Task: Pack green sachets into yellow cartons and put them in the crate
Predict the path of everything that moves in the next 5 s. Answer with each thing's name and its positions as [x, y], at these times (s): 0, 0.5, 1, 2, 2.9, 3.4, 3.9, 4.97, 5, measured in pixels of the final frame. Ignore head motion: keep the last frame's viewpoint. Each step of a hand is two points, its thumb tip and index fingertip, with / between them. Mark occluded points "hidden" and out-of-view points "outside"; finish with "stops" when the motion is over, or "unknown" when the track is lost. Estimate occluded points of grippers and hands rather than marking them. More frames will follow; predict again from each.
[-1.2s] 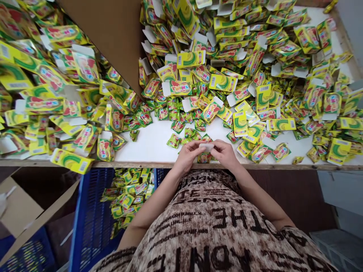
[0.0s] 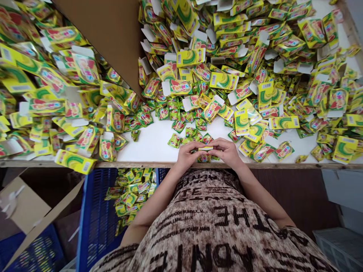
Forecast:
yellow carton: [212, 109] [212, 109] [185, 150] [201, 149] [206, 151] stops
bunch of green and yellow sachets: hidden hidden hidden [213, 120] [211, 141] [211, 144] [210, 141] hidden hidden
left hand: [207, 151]/[206, 147] [202, 153]/[205, 146] [168, 158]/[165, 145] [203, 152]/[202, 145] [209, 151]/[209, 148] [209, 151]/[209, 150] [207, 148]/[207, 149] [209, 151]/[208, 150] [209, 150]/[208, 150]
right hand: [208, 151]/[207, 146] [216, 120]/[217, 116] [194, 142]/[197, 143] [211, 123]/[213, 120] [213, 146]/[211, 146] [208, 151]/[206, 148] [208, 145]/[206, 141] [207, 146]/[206, 148] [207, 146]/[206, 147]

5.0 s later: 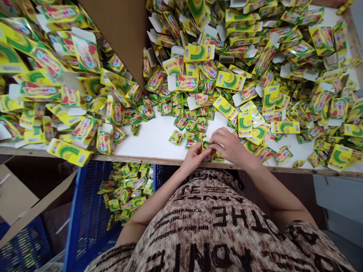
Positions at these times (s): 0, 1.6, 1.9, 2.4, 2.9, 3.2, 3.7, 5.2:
yellow carton: [207, 150] [207, 152] [208, 153] [165, 170] hidden hidden hidden hidden
yellow carton: [198, 100] [198, 100] [198, 100] [198, 100] [198, 100] [200, 102] [205, 142] [204, 151]
bunch of green and yellow sachets: hidden hidden hidden [221, 139] [217, 157] [222, 157] [237, 143] hidden
left hand: [212, 150]/[210, 150] [208, 147]/[209, 145] [211, 154]/[215, 149] [170, 163]/[171, 156] [153, 171]/[149, 171] [196, 106]/[187, 105] [209, 140]/[207, 131] [209, 149]/[207, 145]
right hand: [210, 145]/[209, 147] [212, 148]/[210, 145] [214, 131]/[211, 130] [216, 145]/[221, 141] [217, 159]/[217, 154] [222, 159]/[220, 158] [230, 145]/[233, 140] [203, 148]/[204, 147]

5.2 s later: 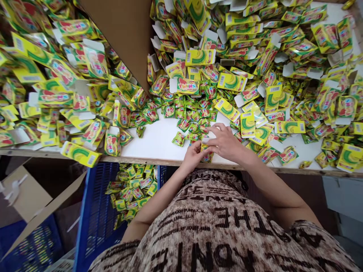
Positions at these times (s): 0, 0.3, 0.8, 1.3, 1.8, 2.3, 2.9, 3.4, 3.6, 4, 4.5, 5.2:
yellow carton: [206, 151] [206, 150] [209, 151] [208, 152] [208, 153] [153, 187] hidden hidden hidden hidden hidden hidden
yellow carton: [227, 110] [227, 110] [227, 110] [227, 110] [227, 110] [211, 125] [204, 140] [206, 139] [181, 134] [198, 147] [211, 140] [211, 148]
bunch of green and yellow sachets: hidden hidden hidden hidden hidden hidden hidden hidden [218, 134] [216, 115] [225, 115] [216, 139]
left hand: [211, 149]/[209, 146] [208, 148]/[209, 149] [206, 143]/[205, 138] [210, 148]/[209, 146] [208, 158]/[212, 153] [159, 182]/[162, 176] [196, 142]/[205, 136] [203, 140]/[214, 134] [187, 137]/[189, 123] [204, 149]/[204, 140] [215, 144]/[206, 135] [216, 150]/[210, 144]
right hand: [205, 149]/[206, 147] [209, 150]/[206, 146] [212, 141]/[208, 139] [212, 149]/[211, 145] [214, 157]/[211, 156] [210, 130]/[211, 120] [217, 132]/[218, 126] [211, 142]/[214, 139] [214, 136]/[216, 134] [215, 120]/[217, 113] [221, 117]/[225, 113] [215, 140]/[213, 138]

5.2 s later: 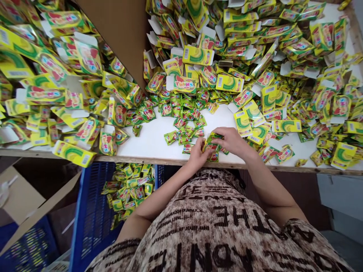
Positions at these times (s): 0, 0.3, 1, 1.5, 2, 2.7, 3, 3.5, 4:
yellow carton: [209, 147] [207, 149] [208, 149] [207, 148] [209, 151] [209, 151] [209, 151] [207, 151] [167, 170]
left hand: [214, 149]/[207, 143] [212, 150]/[207, 146] [212, 150]/[211, 149] [211, 148]/[210, 147] [207, 147]/[208, 144] [207, 142]/[206, 141] [206, 144]/[208, 142] [207, 153]/[208, 145] [173, 163]/[174, 157]
right hand: [212, 139]/[211, 137] [208, 143]/[205, 142] [211, 143]/[210, 142] [207, 150]/[207, 149] [210, 149]/[209, 146] [209, 143]/[209, 142] [208, 146]/[208, 143] [213, 150]/[210, 147] [207, 111]/[209, 107]

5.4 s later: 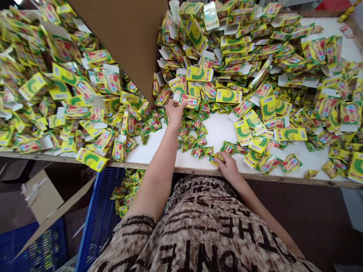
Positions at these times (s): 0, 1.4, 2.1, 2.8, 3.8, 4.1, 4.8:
yellow carton: hidden [215, 157] [217, 159] [219, 158] [142, 171] [134, 193] hidden
yellow carton: [229, 96] [229, 96] [229, 96] [229, 96] [222, 97] [209, 98] [187, 119]
right hand: [216, 159]/[215, 156] [218, 154]/[217, 158] [221, 153]/[217, 150] [219, 157]/[220, 153] [253, 90]/[258, 89] [225, 98]/[229, 88] [236, 97]/[243, 89]

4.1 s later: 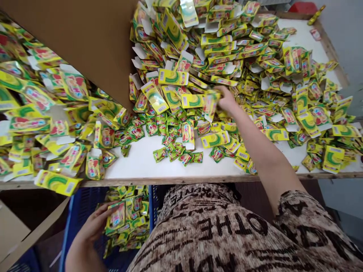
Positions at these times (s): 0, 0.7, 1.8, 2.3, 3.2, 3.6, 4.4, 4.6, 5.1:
yellow carton: [188, 134] [188, 134] [184, 157] [162, 152] [164, 153] [164, 153] [193, 153] [200, 153] [203, 159]
yellow carton: [194, 100] [172, 125] hidden hidden hidden hidden hidden hidden hidden
bunch of green and yellow sachets: hidden hidden hidden hidden [191, 164] [199, 153] [214, 145] [223, 138] [209, 156]
left hand: [120, 207]/[119, 203] [124, 176]/[112, 171] [186, 167]/[180, 156] [155, 162]/[151, 159] [157, 160]/[154, 156] [156, 160]/[153, 157] unknown
right hand: [211, 100]/[214, 90] [222, 99]/[227, 90] [204, 142]/[205, 133] unknown

